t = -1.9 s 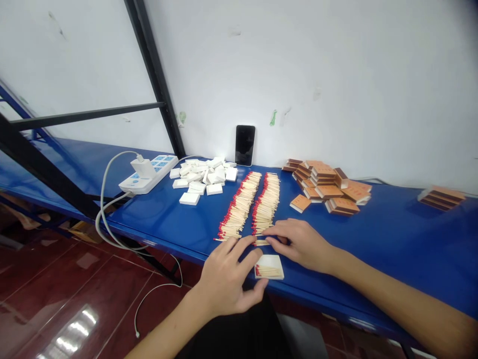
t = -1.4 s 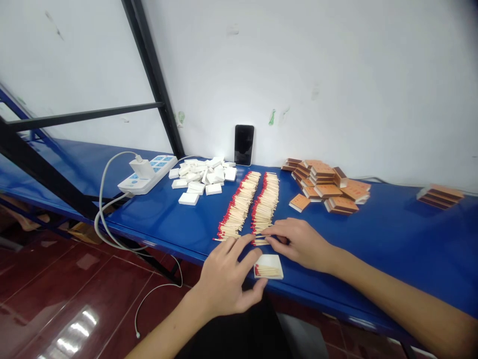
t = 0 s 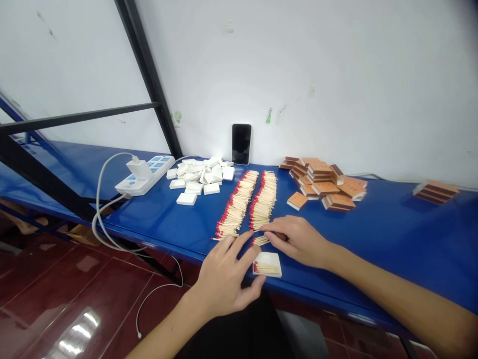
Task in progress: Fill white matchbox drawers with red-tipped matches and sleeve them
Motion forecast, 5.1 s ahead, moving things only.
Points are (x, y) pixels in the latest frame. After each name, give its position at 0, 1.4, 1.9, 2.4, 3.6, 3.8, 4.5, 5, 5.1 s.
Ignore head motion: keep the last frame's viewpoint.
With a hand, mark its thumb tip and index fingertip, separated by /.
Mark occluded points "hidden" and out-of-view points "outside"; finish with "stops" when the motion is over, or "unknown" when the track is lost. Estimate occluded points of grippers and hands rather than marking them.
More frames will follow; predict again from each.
left hand: (259, 275)/(261, 250) (261, 275)/(262, 251) (261, 275)/(262, 249) (261, 275)/(262, 249) (261, 277)/(260, 254) (261, 276)/(260, 252) (261, 275)/(261, 251) (259, 280)/(260, 259) (258, 283)/(259, 262)

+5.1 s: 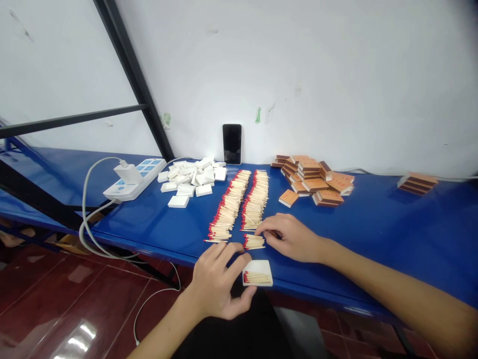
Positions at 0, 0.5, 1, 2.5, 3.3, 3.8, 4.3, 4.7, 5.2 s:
bunch of red-tipped matches: (254, 241) (254, 241) (254, 241) (255, 243) (256, 244) (256, 243) (256, 240) (256, 257) (253, 261)
right hand: (265, 234)/(255, 238) (266, 234)/(253, 237) (266, 237)/(252, 237) (258, 254)/(254, 240) (257, 246)/(255, 246) (257, 245)/(254, 246) (256, 239)/(254, 242) (263, 256)/(258, 261) (257, 273)/(250, 278)

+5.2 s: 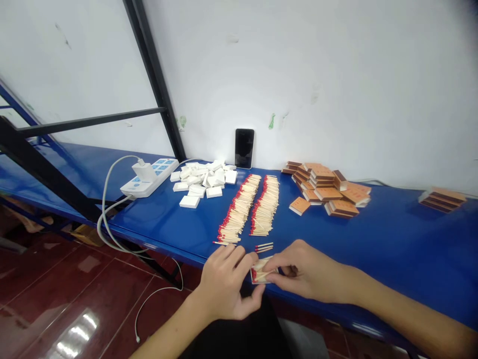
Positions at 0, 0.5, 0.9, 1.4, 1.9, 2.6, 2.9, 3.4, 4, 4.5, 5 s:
small bunch of red-tipped matches: (264, 247) (264, 247) (264, 247) (264, 247) (264, 247) (263, 250) (264, 252) (267, 254) (266, 247) (265, 268) (263, 268)
right hand: (267, 279)/(259, 284) (272, 277)/(271, 288) (274, 281)/(274, 293) (274, 282)/(269, 287) (276, 249)/(265, 239) (267, 252)/(265, 248) (267, 250)/(264, 252) (273, 251)/(276, 257) (273, 248)/(274, 253) (274, 274)/(276, 281) (274, 274)/(279, 286)

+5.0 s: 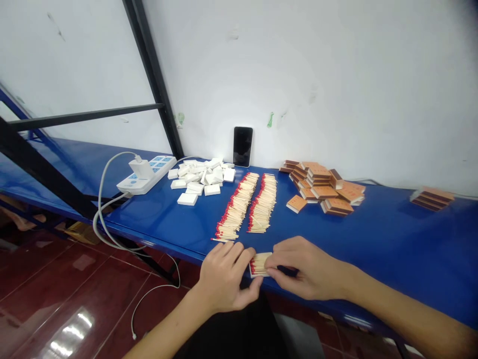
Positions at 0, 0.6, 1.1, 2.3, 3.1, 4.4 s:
right hand: (271, 270)/(276, 281) (269, 271)/(266, 277) (271, 278)/(260, 282) (265, 228)/(265, 231) (269, 235)/(263, 228) (269, 235)/(266, 235)

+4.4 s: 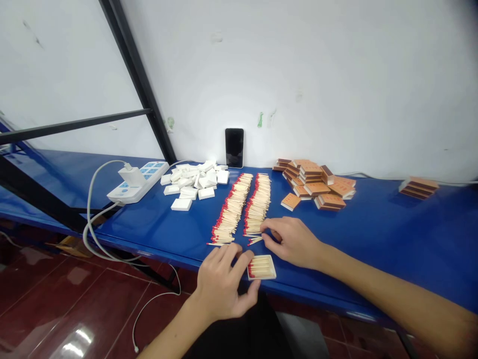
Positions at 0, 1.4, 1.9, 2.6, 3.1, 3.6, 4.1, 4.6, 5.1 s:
right hand: (266, 235)/(263, 236) (275, 242)/(268, 241) (269, 242)/(269, 244) (261, 241)/(262, 245) (262, 240)/(256, 242) (261, 241)/(258, 246) (262, 237)/(254, 238) stops

